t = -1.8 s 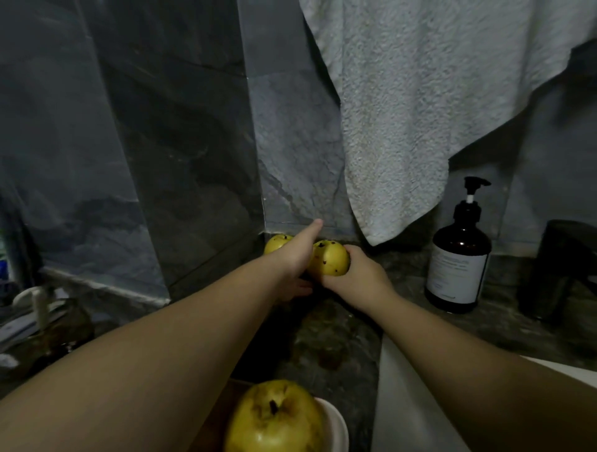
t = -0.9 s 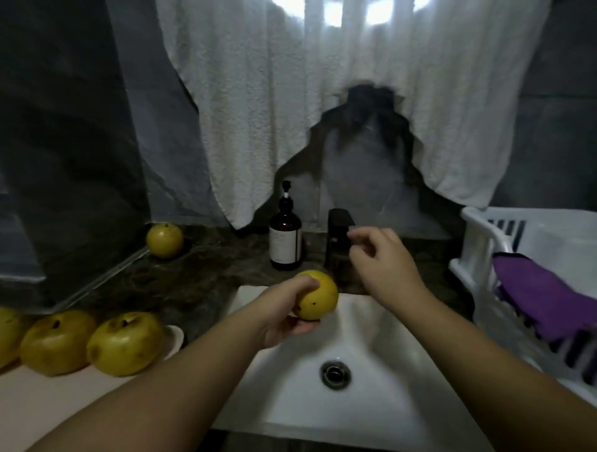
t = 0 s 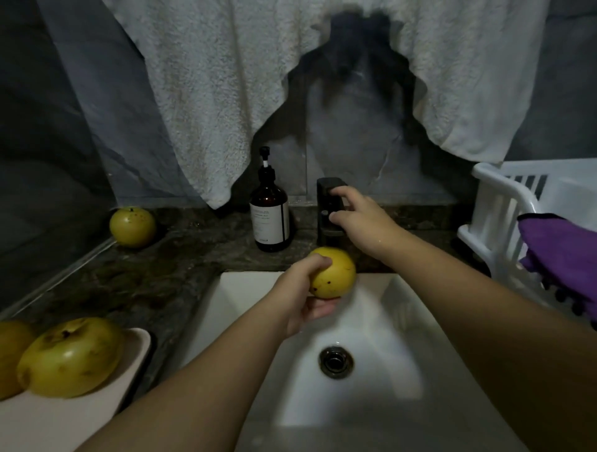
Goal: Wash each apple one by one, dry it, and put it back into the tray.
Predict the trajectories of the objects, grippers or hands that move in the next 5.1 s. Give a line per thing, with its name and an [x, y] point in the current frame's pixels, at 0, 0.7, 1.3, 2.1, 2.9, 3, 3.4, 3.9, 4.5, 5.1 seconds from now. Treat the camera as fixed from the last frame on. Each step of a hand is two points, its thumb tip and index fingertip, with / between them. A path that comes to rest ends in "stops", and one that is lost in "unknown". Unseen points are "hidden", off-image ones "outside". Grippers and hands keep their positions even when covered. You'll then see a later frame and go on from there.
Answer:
small yellow apple with dark spots: [331, 273] [337, 279] [337, 284] [338, 285] [340, 284] [341, 286] [340, 286] [338, 283] [338, 281] [337, 290]
left hand: [329, 260]/[322, 265] [336, 254]/[332, 266] [327, 248]/[326, 266] [323, 250]/[334, 274] [321, 248]/[334, 276] [319, 251]/[333, 281] [327, 252]/[339, 285] [320, 250]/[330, 268] [319, 250]/[329, 268] [322, 254]/[332, 271]
right hand: [330, 212]/[329, 188] [341, 250]/[333, 295] [333, 252]/[329, 271] [333, 255]/[335, 261] [334, 253]/[333, 269] [336, 253]/[339, 263] [335, 257]/[345, 255] [335, 253]/[339, 262] [336, 252]/[336, 266] [329, 259]/[334, 264]

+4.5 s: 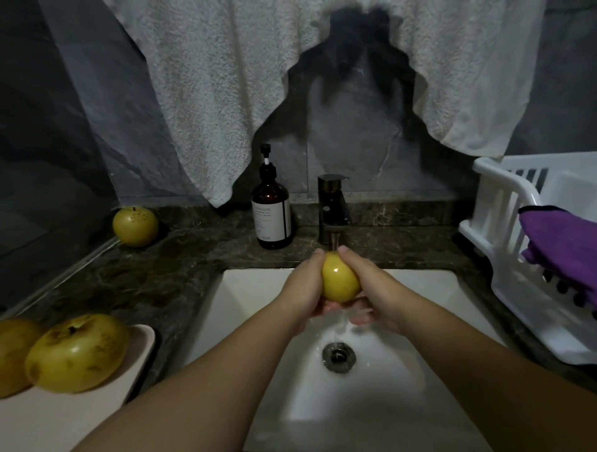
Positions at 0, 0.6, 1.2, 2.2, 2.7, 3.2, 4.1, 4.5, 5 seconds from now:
small yellow apple with dark spots: [340, 277] [339, 285] [340, 284] [339, 282] [337, 288] [335, 285] [337, 285] [331, 285] [331, 287]
left hand: [320, 246]/[330, 264] [323, 250]/[333, 267] [324, 249]/[337, 283] [315, 250]/[332, 272] [329, 252]/[336, 278] [328, 258]/[337, 281] [333, 257]/[341, 280] [334, 254]/[344, 279] [330, 257]/[342, 278]

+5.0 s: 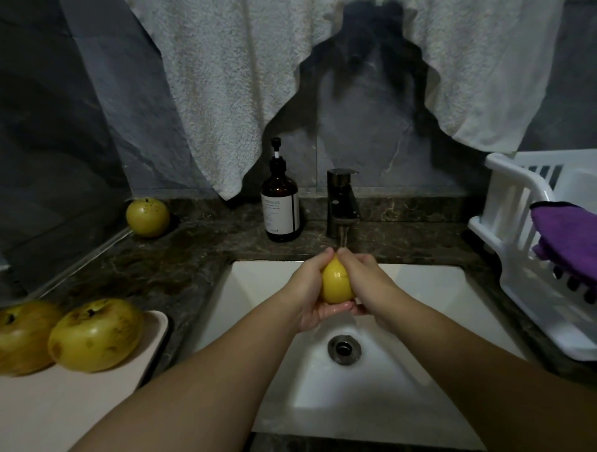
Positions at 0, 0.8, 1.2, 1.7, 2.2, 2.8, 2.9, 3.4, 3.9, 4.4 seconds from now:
small yellow apple with dark spots: [339, 280] [340, 273] [339, 273] [341, 281] [340, 277] [342, 282] [343, 277] [347, 274] [346, 269] [341, 268]
left hand: [338, 250]/[350, 271] [337, 249]/[343, 263] [327, 243]/[343, 268] [335, 246]/[344, 261] [323, 244]/[342, 275] [318, 246]/[336, 259] [325, 240]/[337, 258] [344, 245]/[339, 247] [368, 278]/[338, 245] [361, 283]/[343, 246]
right hand: [339, 247]/[345, 257] [333, 246]/[344, 243] [326, 256]/[338, 242] [338, 244]/[341, 258] [337, 251]/[335, 253] [339, 246]/[339, 267] [346, 242]/[343, 259] [353, 240]/[341, 262] [358, 241]/[341, 271] [343, 248]/[345, 246]

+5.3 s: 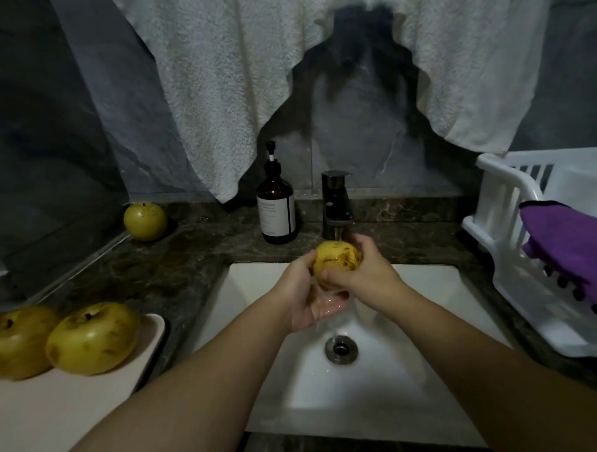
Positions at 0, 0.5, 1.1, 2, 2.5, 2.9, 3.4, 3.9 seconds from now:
small yellow apple with dark spots: [337, 266] [334, 274] [330, 270] [340, 275] [339, 270] [340, 275] [347, 298] [371, 266]
left hand: [319, 251]/[346, 271] [324, 265]/[349, 275] [318, 259]/[342, 271] [335, 252]/[339, 266] [343, 247]/[333, 260] [347, 254]/[333, 264] [358, 274]/[345, 284] [332, 262]/[333, 278]
right hand: [321, 272]/[347, 232] [337, 259]/[330, 242] [328, 267]/[330, 248] [328, 275]/[339, 248] [341, 202]/[335, 170] [354, 215]/[342, 184] [329, 326]/[339, 262] [352, 290]/[372, 248]

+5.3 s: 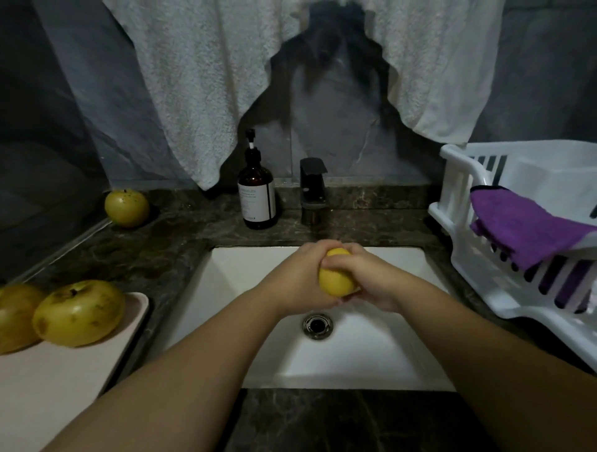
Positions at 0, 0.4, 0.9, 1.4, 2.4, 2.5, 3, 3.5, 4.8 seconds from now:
small yellow apple with dark spots: [339, 272] [334, 265] [404, 236] [397, 205] [334, 233] [332, 241] [340, 252] stops
purple cloth with black trim: [522, 226] [522, 226] [492, 198] [461, 168] [354, 243] [351, 253] [353, 259] [358, 264] [363, 267]
left hand: [341, 302]/[340, 242] [337, 296]/[336, 234] [416, 280]/[404, 190] [419, 253]/[390, 157] [361, 266]/[335, 208] [363, 272]/[340, 214] [370, 280]/[349, 221] [366, 283]/[338, 227] [367, 283]/[352, 232]
right hand: [321, 262]/[328, 257] [382, 320]/[359, 283] [480, 253]/[456, 221] [516, 116]/[519, 138] [353, 221]/[340, 209] [340, 228]/[331, 211] [343, 228]/[333, 215] [356, 221]/[338, 212] [356, 222]/[336, 216]

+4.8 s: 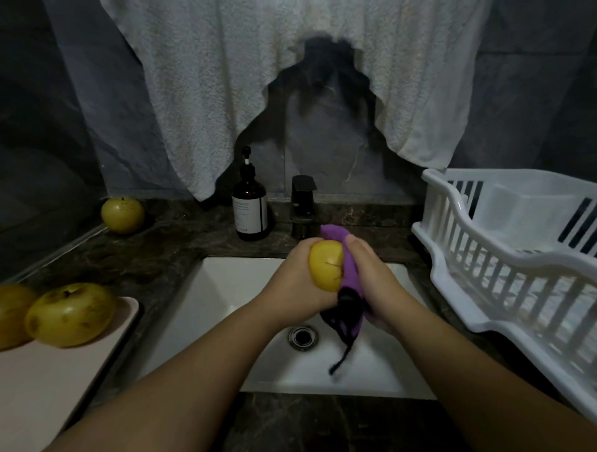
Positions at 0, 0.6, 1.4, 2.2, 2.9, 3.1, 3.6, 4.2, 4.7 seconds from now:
small yellow apple with dark spots: [328, 265] [332, 263] [329, 265] [323, 264] [321, 265] [312, 262] [307, 250] [321, 262] [323, 263]
purple cloth with black trim: [348, 281] [353, 277] [343, 282] [338, 280] [352, 278] [330, 278] [328, 278] [333, 269] [337, 274]
left hand: [349, 295]/[337, 246] [352, 295]/[330, 234] [348, 285]/[326, 234] [344, 277]/[323, 239] [320, 249]/[335, 257] [319, 244]/[335, 246] [304, 234]/[329, 246] [330, 249]/[346, 254] [334, 245]/[332, 249]
right hand: [341, 237]/[323, 231] [346, 233]/[329, 225] [340, 237]/[325, 228] [330, 243]/[321, 231] [359, 235]/[340, 231] [330, 243]/[319, 228] [329, 250]/[331, 230] [337, 234]/[325, 223] [340, 234]/[320, 227]

